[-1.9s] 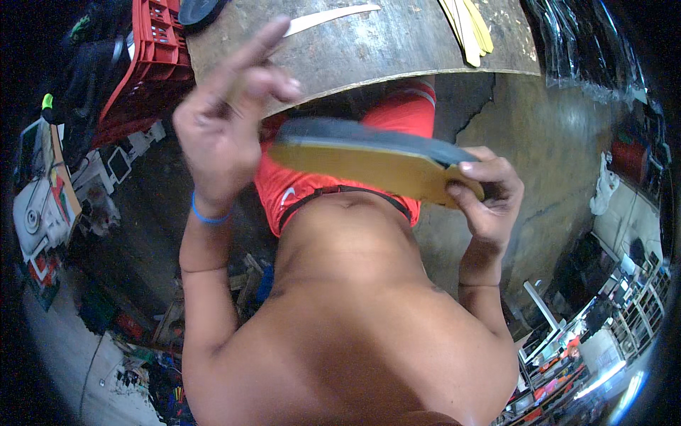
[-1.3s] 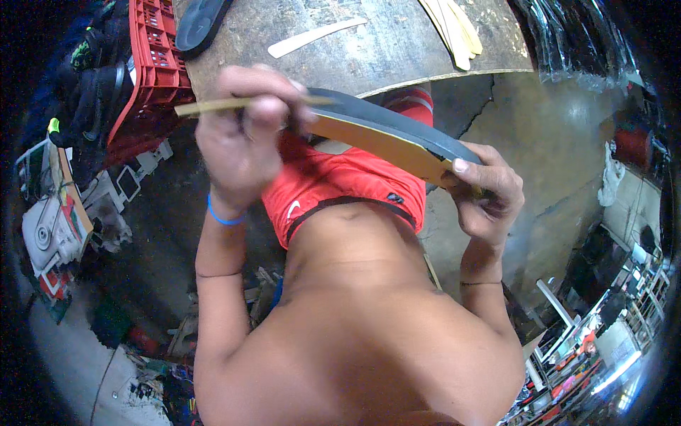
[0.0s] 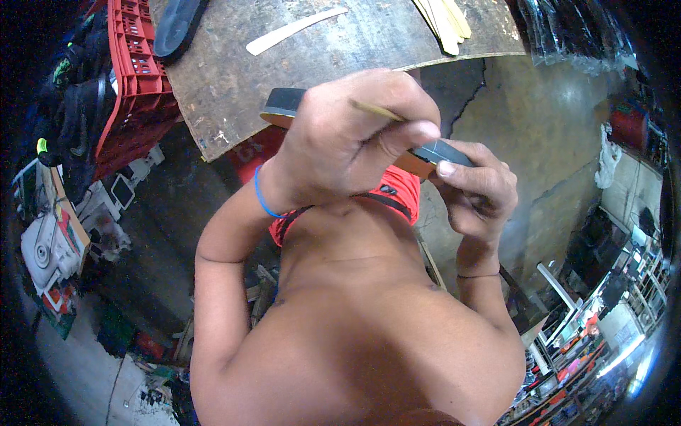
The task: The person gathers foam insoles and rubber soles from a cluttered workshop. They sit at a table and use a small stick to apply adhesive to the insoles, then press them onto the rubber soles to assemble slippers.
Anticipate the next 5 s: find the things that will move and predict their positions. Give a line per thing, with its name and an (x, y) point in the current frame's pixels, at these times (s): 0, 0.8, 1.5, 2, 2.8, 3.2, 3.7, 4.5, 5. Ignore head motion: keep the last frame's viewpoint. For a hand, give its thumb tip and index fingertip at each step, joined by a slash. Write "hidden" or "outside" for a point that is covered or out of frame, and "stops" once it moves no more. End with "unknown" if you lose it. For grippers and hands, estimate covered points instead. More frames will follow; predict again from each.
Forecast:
black rubber sole: (287, 101) (337, 244) (398, 187) (397, 184) (376, 134) (389, 96) outside (211, 12) (211, 12)
yellow insole template: (415, 165) (332, 205) (266, 174) (266, 170) (445, 99) (463, 96) (364, 104) (233, 51) outside
thin yellowish stick: (385, 113) (360, 158) (340, 194) (349, 187) hidden hidden hidden (179, 98) outside
bundle of yellow strips: (443, 21) (443, 21) (443, 21) (443, 21) (443, 21) (443, 21) (443, 21) (443, 21) outside
left hand: (430, 130)/(425, 124) (350, 178)/(358, 171) (373, 202)/(372, 186) (378, 196)/(378, 179) (363, 122)/(359, 109) (382, 63)/(369, 54) outside (185, 96)/(196, 87) outside
right hand: (427, 185)/(434, 165) (404, 222)/(385, 203) (401, 194)/(389, 171) (400, 190)/(391, 167) (428, 129)/(430, 116) (473, 80)/(447, 67) (419, 67)/(414, 82) (388, 44)/(390, 35) (429, 31)/(453, 19)

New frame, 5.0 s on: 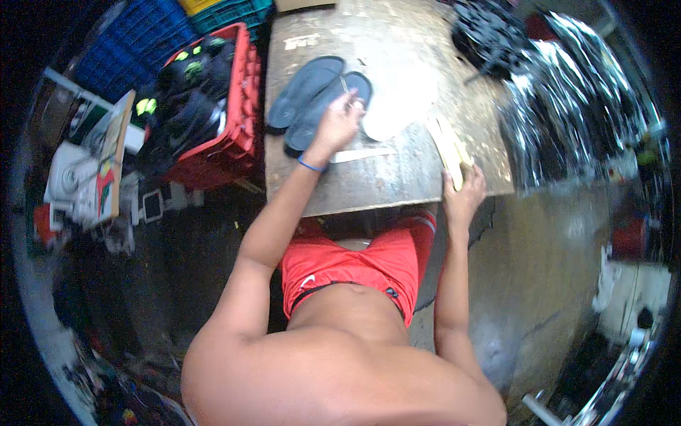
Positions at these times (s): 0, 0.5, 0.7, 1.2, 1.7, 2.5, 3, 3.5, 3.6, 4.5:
thin yellowish stick: (346, 87) (147, 187) hidden hidden hidden hidden hidden hidden hidden (324, 156)
tapered pale yellow strip: (360, 154) (360, 154) (360, 154) (360, 154) (360, 154) (360, 154) (360, 154) (345, 213) (342, 215) (319, 185)
bundle of yellow strips: (449, 149) (461, 147) (469, 150) (480, 152) (478, 151) (471, 145) stops
red stitched slipper upper: (102, 186) (102, 186) (102, 186) (104, 179) (96, 191) (303, 158) (425, 133) stops
tan notched slipper upper: hidden hidden hidden hidden hidden (350, 151) (438, 168) (444, 169) (447, 176) (359, 178)
left hand: (358, 105)/(355, 93) (159, 202)/(165, 191) (130, 198)/(120, 198) (130, 174)/(109, 170) (101, 200)/(96, 200) (284, 154)/(296, 155) (357, 174)/(358, 141) (322, 215)/(329, 204) (319, 213)/(325, 208) (320, 186)/(321, 179)
right hand: (446, 174)/(465, 165) (470, 164)/(483, 160) (478, 167)/(489, 162) (492, 174)/(500, 169) (491, 174)/(498, 170) (475, 166)/(486, 164) (469, 163)/(480, 161) (413, 206)/(425, 185) (417, 209)/(423, 194) (373, 203)/(384, 189)

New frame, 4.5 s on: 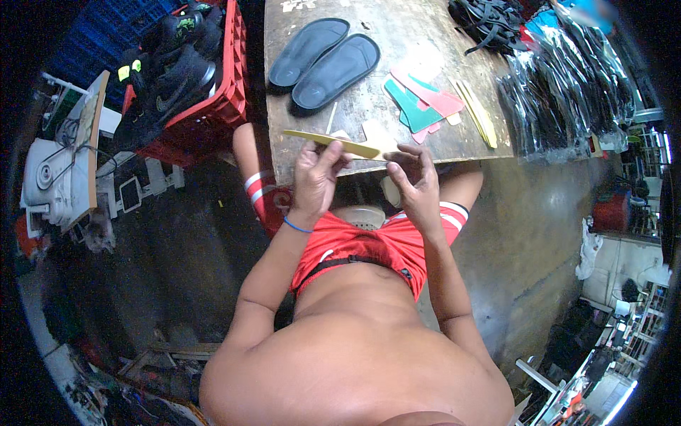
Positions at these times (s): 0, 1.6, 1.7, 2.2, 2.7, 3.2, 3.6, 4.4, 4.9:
thin yellowish stick: (331, 117) (331, 117) (331, 117) (337, 127) (343, 136) (348, 146) (349, 151) (340, 151) (338, 152)
tapered pale yellow strip: (335, 144) (359, 139) (360, 139) (375, 150) (373, 151) (370, 152) (373, 153) (365, 156) (353, 160)
left hand: (334, 146)/(333, 139) (339, 146)/(341, 136) (337, 145)/(339, 136) (341, 156)/(348, 150) (336, 160)/(343, 153) (335, 163)/(343, 156) (339, 166)/(346, 159) (328, 171)/(336, 162) (325, 170)/(336, 161)
right hand: (391, 163)/(399, 149) (394, 169)/(401, 149) (394, 167)/(401, 148) (392, 162)/(397, 142) (393, 162)/(404, 133) (396, 164)/(399, 146) (399, 161)/(400, 148) (402, 164)/(400, 141) (362, 191)/(363, 157)

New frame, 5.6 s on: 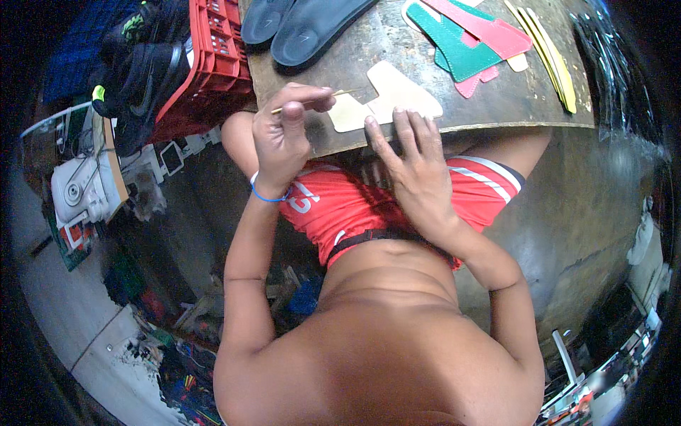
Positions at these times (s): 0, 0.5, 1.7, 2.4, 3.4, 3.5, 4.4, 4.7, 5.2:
thin yellowish stick: (314, 99) (404, 93) hidden (290, 80) (256, 112) (257, 113) (260, 109) (293, 104) (402, 100)
tapered pale yellow strip: (367, 120) (412, 109) (368, 119) (374, 118) (303, 53) (303, 53) (306, 55) (301, 55) (443, 78)
red stitched slipper upper: (490, 30) (490, 30) (490, 30) (490, 30) (491, 35) (493, 34) outside stops
green stitched slipper upper: (455, 48) (455, 48) (455, 48) (455, 48) (463, 54) (464, 53) outside stops
tan notched slipper upper: (394, 96) (394, 96) (394, 96) (393, 100) (519, 21) (520, 22) (532, 35) (532, 35) hidden
tan notched slipper upper: (517, 62) (517, 62) (517, 62) (517, 62) hidden hidden (469, 57) (406, 73) (412, 80)
left hand: (301, 103)/(326, 91) (404, 87)/(402, 91) (310, 131)/(310, 132) (310, 111)/(305, 98) (277, 98)/(270, 92) (277, 97)/(269, 91) (281, 96)/(272, 89) (277, 96)/(268, 89) (413, 145)/(414, 138)
right hand: (390, 159)/(373, 119) (381, 159)/(372, 125) (396, 159)/(370, 119) (417, 119)/(435, 92) (505, 56)/(526, 38) (510, 58)/(520, 43) (495, 80)/(507, 70) (445, 109)/(443, 88) (426, 109)/(423, 96)

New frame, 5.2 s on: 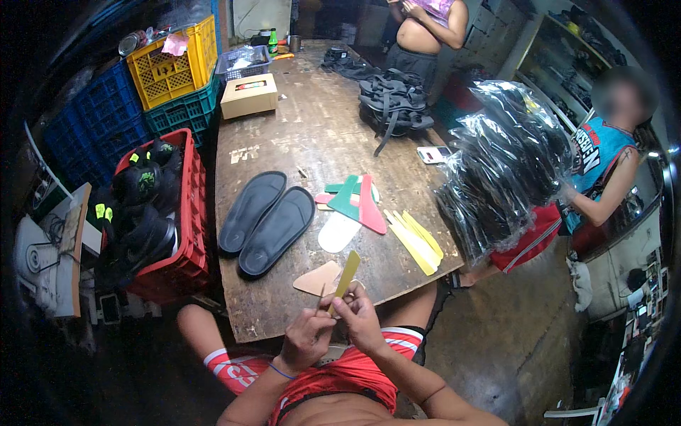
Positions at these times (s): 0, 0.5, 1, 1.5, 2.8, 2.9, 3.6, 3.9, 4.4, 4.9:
thin yellowish stick: (320, 298) (302, 282) (287, 282) (272, 283) (295, 285) (295, 285) (294, 285) (296, 285) (293, 285) (261, 295)
tapered pale yellow strip: (345, 280) (329, 284) (316, 301) (316, 285) (326, 300) (327, 300) (326, 301) (321, 302) (313, 306) (312, 305)
left hand: (330, 326)/(330, 320) (308, 312)/(307, 292) (297, 307)/(296, 300) (284, 291)/(283, 285) (303, 315)/(298, 300) (303, 314)/(298, 301) (302, 314)/(297, 303) (301, 312)/(297, 301) (298, 314)/(295, 302) (277, 289)/(277, 270)
right hand: (335, 302)/(333, 294) (351, 292)/(354, 289) (340, 301)/(337, 295) (355, 299)/(358, 276) (360, 297)/(361, 287) (361, 295)/(361, 285) (367, 294)/(361, 288) (355, 308)/(346, 295) (330, 323)/(327, 299) (319, 332)/(314, 304)

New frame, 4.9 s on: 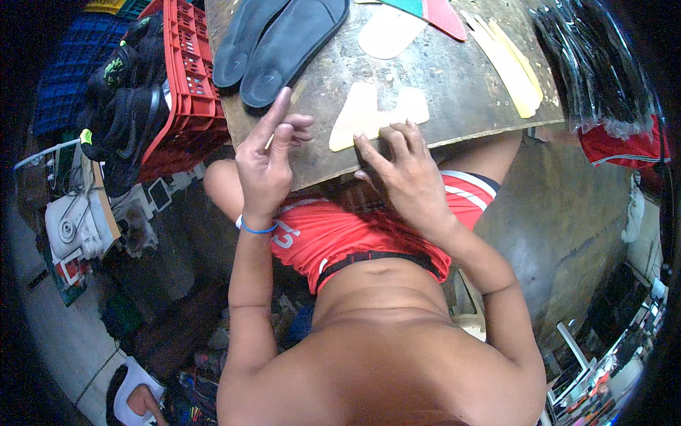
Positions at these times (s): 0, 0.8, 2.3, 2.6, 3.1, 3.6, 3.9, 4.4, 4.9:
thin yellowish stick: (272, 136) hidden hidden (338, 111) (248, 111) (255, 103) (302, 98) (359, 79) (377, 80)
tapered pale yellow strip: (356, 136) (407, 120) (356, 140) (375, 134) (286, 83) (290, 79) (328, 100) (295, 121) (295, 121)
red stitched slipper upper: (445, 17) (445, 17) (445, 17) (445, 17) (445, 17) (445, 5) (482, 3) (445, 99) (446, 105)
green stitched slipper upper: (406, 5) (406, 5) (406, 5) (406, 5) (406, 5) (404, 5) outside (362, 74) (362, 74)
tan notched slipper upper: (370, 113) (370, 113) (370, 113) (371, 111) (374, 94) outside stops
left hand: (294, 122)/(295, 93) (410, 113)/(410, 110) (345, 151)/(344, 129) (333, 152)/(332, 132) (280, 127)/(270, 118) (283, 123)/(276, 114) (309, 132)/(305, 121) (375, 135)/(375, 115) (391, 135)/(394, 121)
right hand: (365, 175)/(356, 137) (363, 174)/(373, 160) (382, 161)/(379, 130) (416, 118)/(428, 91) (416, 83)/(424, 76) (445, 23)/(463, 17) (481, 18)/(478, 9) (457, 133)/(433, 94) (433, 150)/(416, 109)

